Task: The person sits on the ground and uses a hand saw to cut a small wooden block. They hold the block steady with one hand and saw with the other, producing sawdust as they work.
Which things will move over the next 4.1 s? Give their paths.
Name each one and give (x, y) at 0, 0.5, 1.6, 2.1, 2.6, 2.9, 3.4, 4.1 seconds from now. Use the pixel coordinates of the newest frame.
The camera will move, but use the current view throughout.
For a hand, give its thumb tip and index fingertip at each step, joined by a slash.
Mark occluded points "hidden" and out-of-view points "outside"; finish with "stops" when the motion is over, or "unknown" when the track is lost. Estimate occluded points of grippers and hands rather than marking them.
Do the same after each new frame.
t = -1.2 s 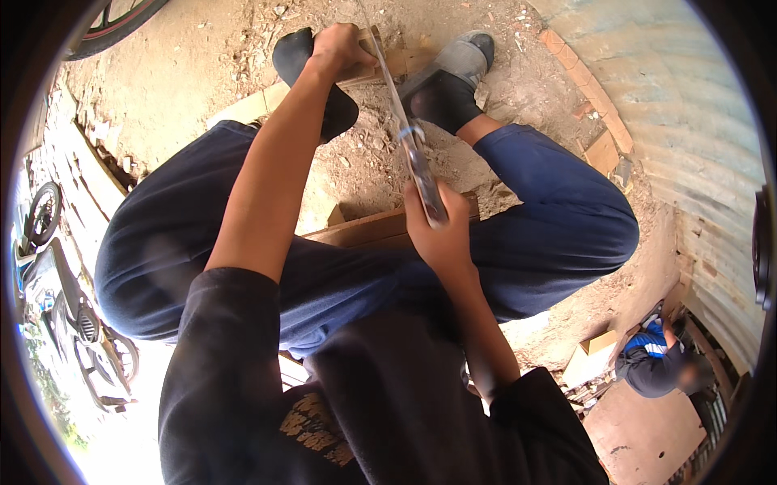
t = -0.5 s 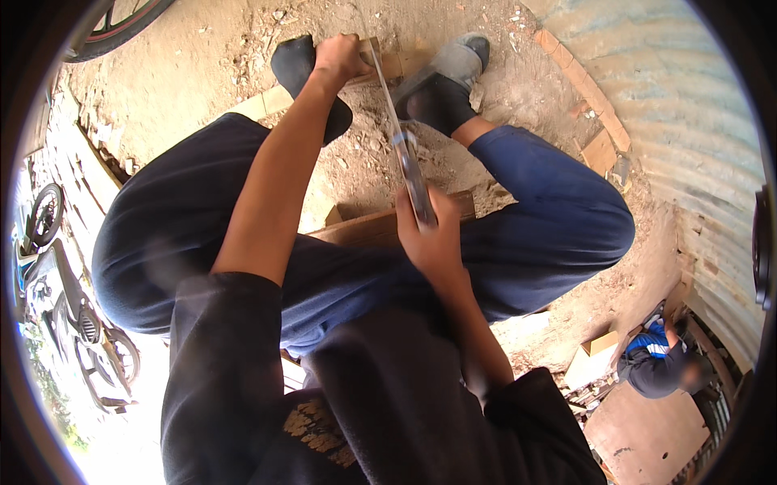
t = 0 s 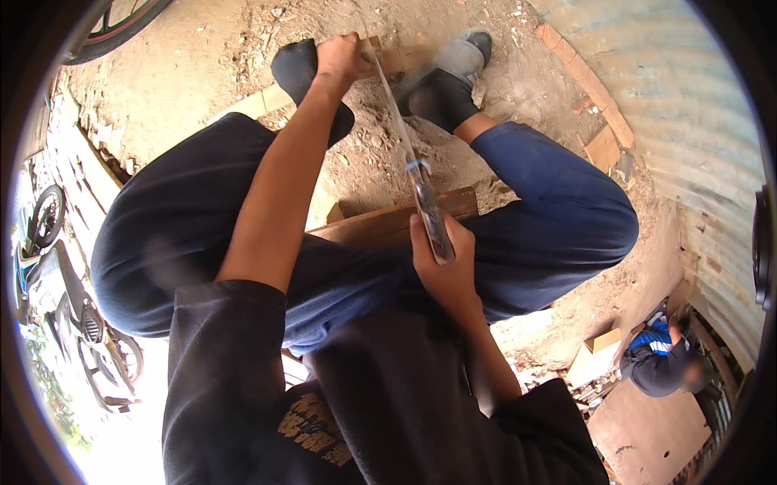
hand saw with dark handle: (413, 162) (377, 134) (376, 146) (374, 150) (372, 136) (370, 122) (393, 179) (389, 166)
left hand: (371, 64)/(350, 48) (340, 71)/(316, 55) (343, 64)/(318, 51) (342, 72)/(316, 49) (347, 74)/(315, 53) (348, 72)/(318, 51) (345, 67)/(316, 48) (345, 71)/(313, 45)
right hand: (411, 221)/(418, 232) (386, 194)/(391, 207) (386, 209)/(396, 224) (380, 208)/(388, 220) (383, 199)/(388, 208) (376, 181)/(390, 197) (396, 229)/(403, 240) (396, 223)/(403, 231)

